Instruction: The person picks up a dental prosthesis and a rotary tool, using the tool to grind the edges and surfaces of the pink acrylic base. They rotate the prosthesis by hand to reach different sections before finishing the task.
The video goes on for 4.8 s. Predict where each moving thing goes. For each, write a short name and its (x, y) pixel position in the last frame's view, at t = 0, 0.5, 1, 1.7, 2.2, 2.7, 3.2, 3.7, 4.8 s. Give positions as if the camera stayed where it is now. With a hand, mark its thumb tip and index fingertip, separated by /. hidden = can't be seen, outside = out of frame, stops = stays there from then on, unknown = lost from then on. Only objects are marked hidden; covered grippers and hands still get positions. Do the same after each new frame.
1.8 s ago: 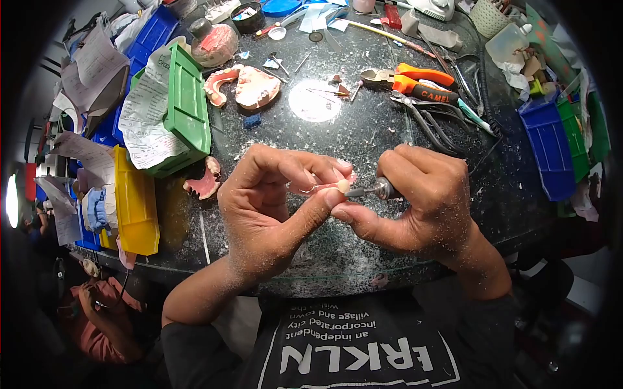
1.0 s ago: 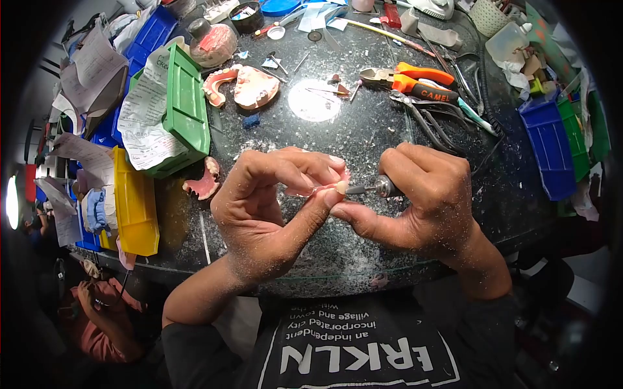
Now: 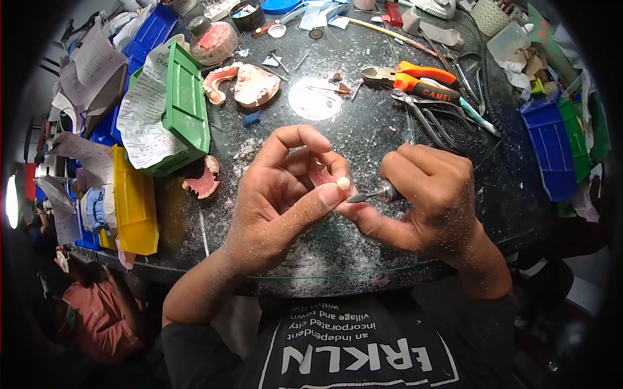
pink acrylic partial denture: (333, 181) (346, 182) (357, 184) (350, 155) (348, 153) (347, 153) (346, 155) (342, 154) (334, 149)
rotary grinding handpiece: (389, 192) (404, 217) (416, 219) (382, 188) (383, 187) (383, 190) (382, 187) (376, 182) (376, 177)
left hand: (338, 193)/(323, 137) (329, 190)/(331, 162) (344, 204)/(341, 181) (331, 204)/(332, 186) (336, 202)/(331, 185) (338, 202)/(330, 183) (337, 200)/(330, 183) (332, 191)/(324, 179) (331, 189)/(327, 177)
right hand: (342, 215)/(399, 191) (364, 188)/(367, 176) (383, 194)/(378, 156) (341, 215)/(386, 188) (341, 215)/(389, 192) (344, 212)/(388, 190) (343, 210)/(383, 186) (334, 208)/(377, 186) (343, 202)/(381, 182)

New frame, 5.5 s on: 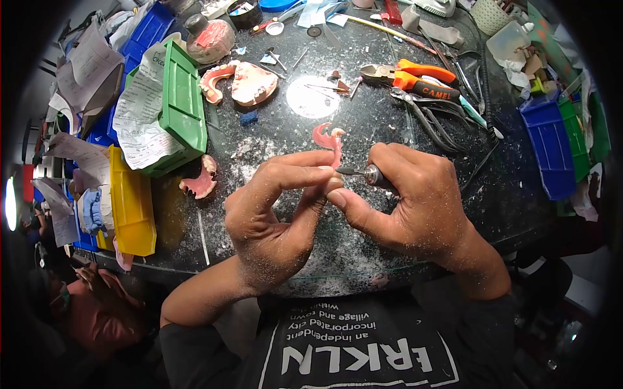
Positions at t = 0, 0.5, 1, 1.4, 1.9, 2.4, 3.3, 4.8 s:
pink acrylic partial denture: (334, 148) (349, 178) (330, 176) (335, 181) (338, 183) (338, 182) (340, 185) (329, 171)
rotary grinding handpiece: (377, 176) (393, 189) (384, 223) (379, 196) (380, 197) (379, 197) (377, 198) (393, 225)
left hand: (325, 185)/(328, 171) (338, 191)/(335, 166) (328, 187)/(323, 136) (329, 181)/(340, 141) (338, 186)/(338, 148) (337, 186)/(334, 148) (337, 186)/(333, 153) (337, 195)/(319, 134)
right hand: (343, 199)/(383, 183) (366, 187)/(361, 156) (348, 203)/(356, 183) (346, 211)/(384, 189) (346, 213)/(386, 193) (346, 210)/(385, 191) (345, 210)/(383, 193) (371, 202)/(356, 179)

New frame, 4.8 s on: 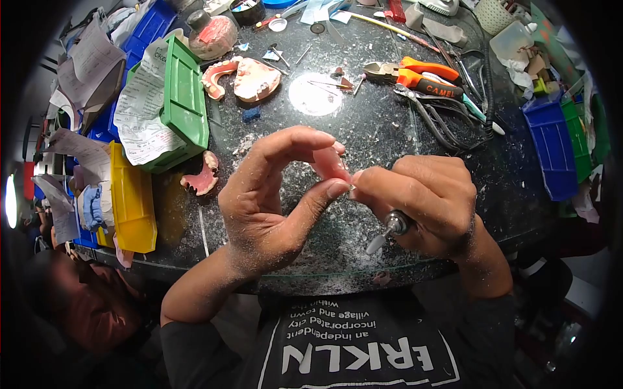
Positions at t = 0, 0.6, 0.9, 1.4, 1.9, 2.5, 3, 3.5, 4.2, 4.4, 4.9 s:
pink acrylic partial denture: (333, 167) (345, 157) (340, 163) (322, 159) (339, 159) (349, 163) (349, 164) (352, 167) (345, 166) stops
rotary grinding handpiece: (397, 223) (423, 222) (430, 211) (394, 154) (402, 153) (393, 157) (391, 159) (389, 162) (384, 159) (381, 161) (380, 163)
left hand: (341, 191)/(323, 129) (351, 223)/(322, 104) (349, 223)/(315, 107) (328, 165)/(306, 124) (325, 163)/(332, 133) (338, 177)/(347, 134) (339, 179)/(348, 136) (345, 184)/(348, 138) (355, 192)/(342, 133) (356, 196)/(344, 140) (355, 198)/(346, 141)
right hand: (375, 199)/(361, 175) (391, 198)/(372, 165) (396, 188)/(376, 156) (353, 198)/(377, 141) (365, 174)/(404, 154) (368, 174)/(402, 164) (377, 176)/(403, 162) (376, 179)/(401, 167) (344, 216)/(394, 167) stops

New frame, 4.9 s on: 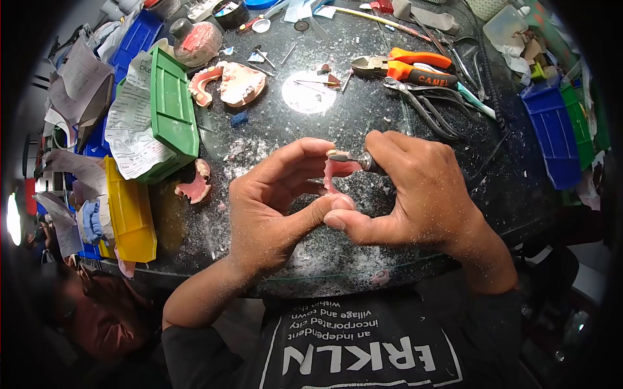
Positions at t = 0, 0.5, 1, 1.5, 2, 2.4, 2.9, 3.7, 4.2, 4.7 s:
rotary grinding handpiece: (370, 161) (370, 163) (366, 168) (394, 152) (381, 142) (377, 153) (375, 153) (370, 162) (371, 157) (366, 165)
left hand: (343, 201)/(332, 142) (344, 200)/(330, 140) (342, 199)/(327, 141) (336, 200)/(326, 135) (328, 184)/(324, 137) (332, 190)/(327, 140) (332, 186)/(327, 140) (333, 192)/(328, 140) (333, 193)/(330, 140) (333, 190)/(321, 133)
right hand: (337, 221)/(384, 169) (339, 218)/(384, 170) (337, 219)/(381, 171) (368, 163)/(376, 145) (356, 171)/(383, 138) (337, 212)/(398, 165) (339, 207)/(398, 167) (336, 206)/(387, 168) (339, 206)/(382, 166) (333, 209)/(362, 162)

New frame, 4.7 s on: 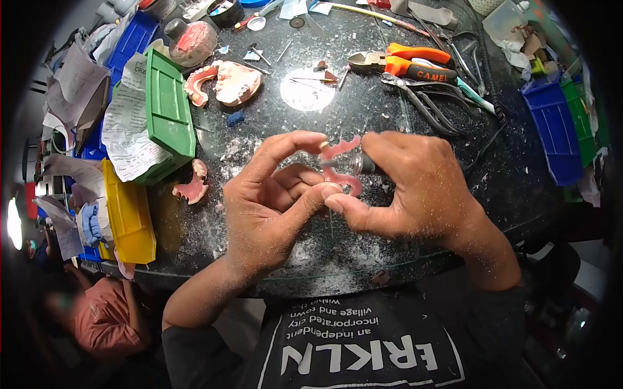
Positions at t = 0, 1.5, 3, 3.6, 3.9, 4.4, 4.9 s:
pink acrylic partial denture: (331, 168) (327, 166) (330, 165) (338, 184) (333, 172) (317, 170) (316, 171)
rotary grinding handpiece: (364, 163) (365, 158) (367, 174) (387, 169) (394, 163) (380, 151) (379, 163)
left hand: (330, 190)/(317, 132) (328, 188)/(313, 131) (329, 188)/(319, 129) (331, 182)/(315, 118) (324, 184)/(321, 144) (309, 175)/(312, 157) (313, 179)/(313, 161)
right hand: (330, 209)/(360, 159) (342, 201)/(384, 166) (337, 203)/(352, 154) (373, 182)/(368, 163) (367, 171)/(373, 167) (345, 184)/(380, 153) (346, 195)/(395, 169)

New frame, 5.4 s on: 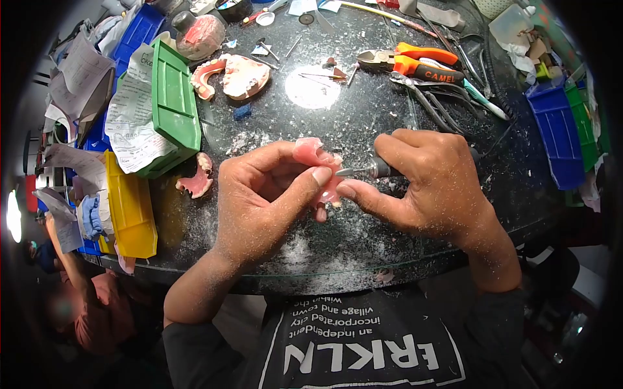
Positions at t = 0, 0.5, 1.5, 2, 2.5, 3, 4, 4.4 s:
pink acrylic partial denture: (325, 165) (326, 166) (352, 181) (346, 168) (335, 147) (337, 149) (334, 148) (332, 142)
rotary grinding handpiece: (382, 168) (379, 172) (414, 174) (422, 120) (381, 160) (382, 166) stops
left hand: (325, 175)/(327, 157) (323, 174)/(329, 159) (318, 186)/(347, 153) (340, 211)/(346, 105) (339, 199)/(328, 110) (339, 199)/(328, 111) (333, 190)/(329, 112) (334, 192)/(321, 110)
right hand: (351, 195)/(394, 170) (348, 192)/(397, 174) (370, 178)/(362, 152) (389, 146)/(389, 116) (340, 215)/(393, 169) (340, 219)/(387, 172) (339, 207)/(389, 170) (337, 210)/(386, 172)

